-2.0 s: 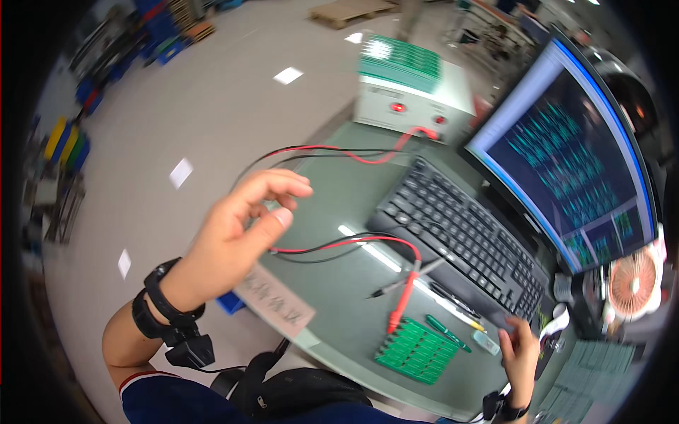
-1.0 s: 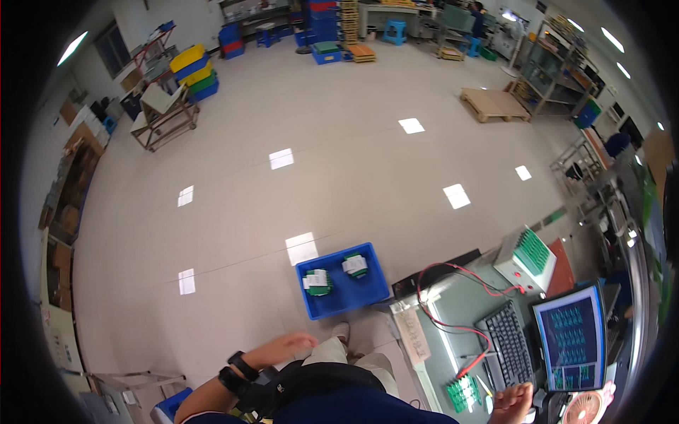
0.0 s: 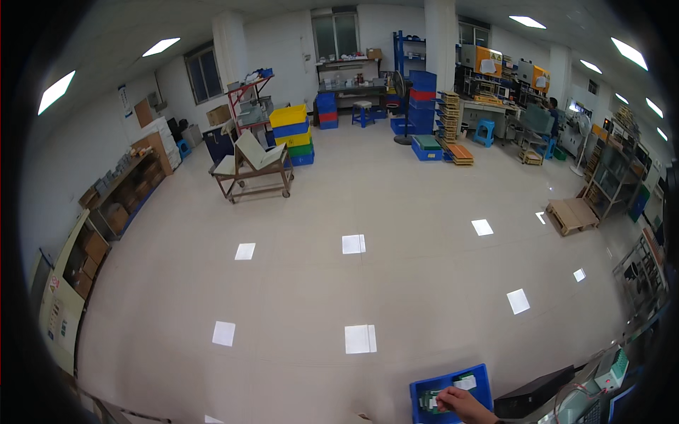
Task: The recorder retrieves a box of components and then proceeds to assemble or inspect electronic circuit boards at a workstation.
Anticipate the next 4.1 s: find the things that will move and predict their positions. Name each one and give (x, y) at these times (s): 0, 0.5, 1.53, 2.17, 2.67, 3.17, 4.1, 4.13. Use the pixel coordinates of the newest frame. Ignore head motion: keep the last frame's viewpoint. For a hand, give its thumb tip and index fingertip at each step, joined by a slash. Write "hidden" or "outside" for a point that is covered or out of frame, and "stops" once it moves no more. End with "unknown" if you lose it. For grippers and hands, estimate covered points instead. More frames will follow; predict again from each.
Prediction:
left hand: outside (276, 378)/(278, 377) (269, 233)/(269, 235) (300, 174)/(299, 175) (308, 126)/(308, 128) (322, 107)/(323, 110) (331, 109)/(331, 112) (331, 109)/(331, 112)
right hand: (443, 393)/(441, 399) (403, 339)/(401, 343) unknown

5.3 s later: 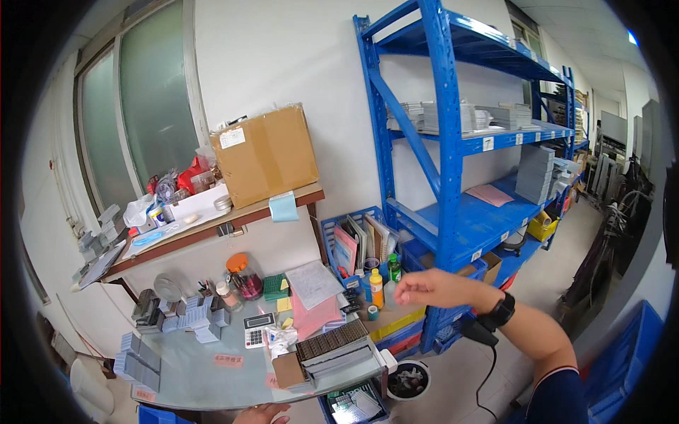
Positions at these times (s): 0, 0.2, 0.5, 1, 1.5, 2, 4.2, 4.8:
open cardboard box of supplies: (265, 156) (265, 156) (265, 156) (265, 156) (270, 153) (268, 147) (258, 130) (256, 131)
left hand: (285, 423)/(283, 412) (310, 380)/(310, 369) (299, 296)/(301, 286) (267, 163)/(261, 140) (283, 146)/(266, 121) (284, 148)/(268, 123) (289, 163)/(277, 133) (290, 161)/(276, 132)
right hand: (404, 300)/(398, 299) (393, 245)/(388, 244) (353, 161)/(347, 163) (315, 103)/(307, 105) (297, 124)/(292, 112) (295, 127)/(296, 112) (304, 144)/(305, 126) (300, 136)/(308, 131)

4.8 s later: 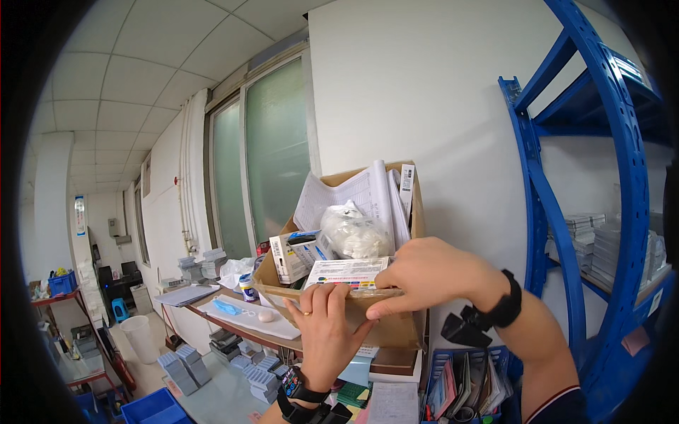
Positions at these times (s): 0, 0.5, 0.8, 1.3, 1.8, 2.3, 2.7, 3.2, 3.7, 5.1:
open cardboard box of supplies: (342, 260) (342, 259) (342, 261) (355, 260) (349, 265) (365, 265) (347, 293) outside outside (225, 420)
left hand: (367, 324)/(345, 287) (371, 324)/(347, 288) (371, 327)/(347, 290) (365, 325)/(344, 288) (366, 314)/(341, 285) (345, 275)/(339, 285) (218, 274)/(269, 310) unknown
right hand: (374, 309)/(402, 292) (384, 288)/(373, 249) (376, 250)/(380, 221) (432, 212)/(438, 221) (433, 255)/(405, 263) (450, 270)/(420, 270) (469, 267)/(416, 272) outside/(243, 422) outside outside

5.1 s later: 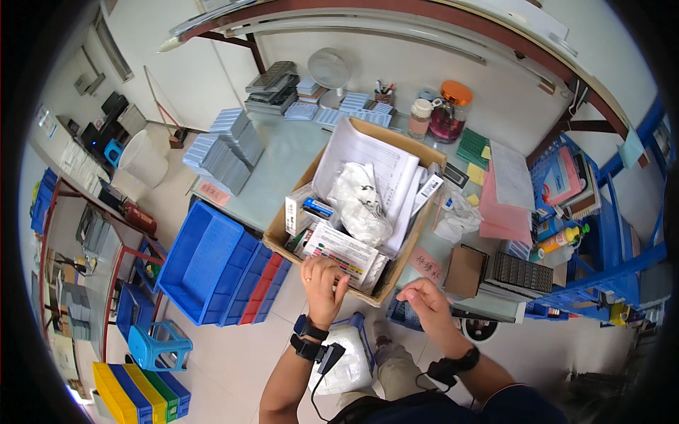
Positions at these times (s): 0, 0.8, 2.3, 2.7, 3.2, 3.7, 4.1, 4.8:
white marker box with colour chart: (343, 253) (352, 260) (369, 223) (369, 223) (361, 222) (362, 221) (360, 221) (355, 221)
left hand: (345, 279)/(339, 276) (342, 306)/(338, 280) (341, 307)/(337, 279) (342, 307)/(338, 278) (350, 300)/(339, 277) (362, 278)/(348, 267) stops
right hand: (403, 295)/(396, 290) (333, 266)/(315, 246) (361, 266)/(361, 262) (361, 269)/(363, 266) (371, 260)/(365, 258) (377, 264)/(368, 254) (376, 259)/(370, 251) (374, 258)/(364, 250)

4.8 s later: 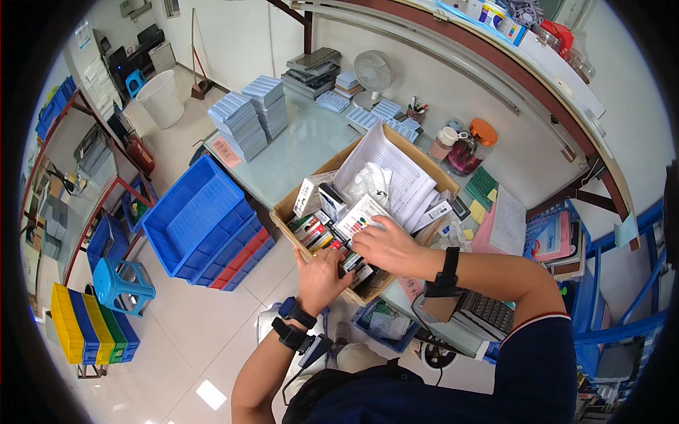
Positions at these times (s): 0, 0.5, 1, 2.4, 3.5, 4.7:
left hand: (351, 273)/(340, 260) (354, 275)/(344, 259) (354, 275)/(347, 261) (351, 283)/(356, 275) stops
right hand: (369, 259)/(362, 249) (372, 261)/(365, 251) (375, 265)/(373, 260) (375, 275)/(370, 264) (369, 257)/(368, 249) (365, 247)/(365, 241)

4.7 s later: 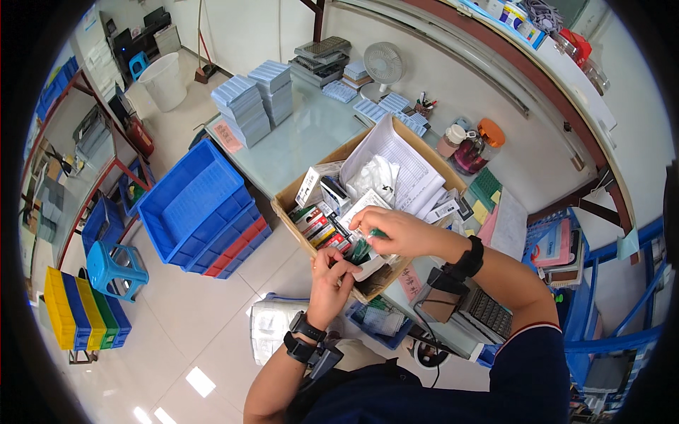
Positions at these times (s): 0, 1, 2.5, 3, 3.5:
white marker box with colour chart: (368, 215) (376, 227) stops
bunch of green pens: (371, 236) (385, 194) (411, 194) (452, 230) (282, 256)
left hand: (351, 276)/(355, 270) (347, 274)/(352, 268) (353, 269)/(352, 262) (374, 263)/(369, 248) (309, 273)/(308, 281)
right hand: (368, 242)/(369, 236) (362, 195)/(362, 195) (399, 185)/(394, 185) (453, 207)/(436, 209) (376, 301)/(359, 291)

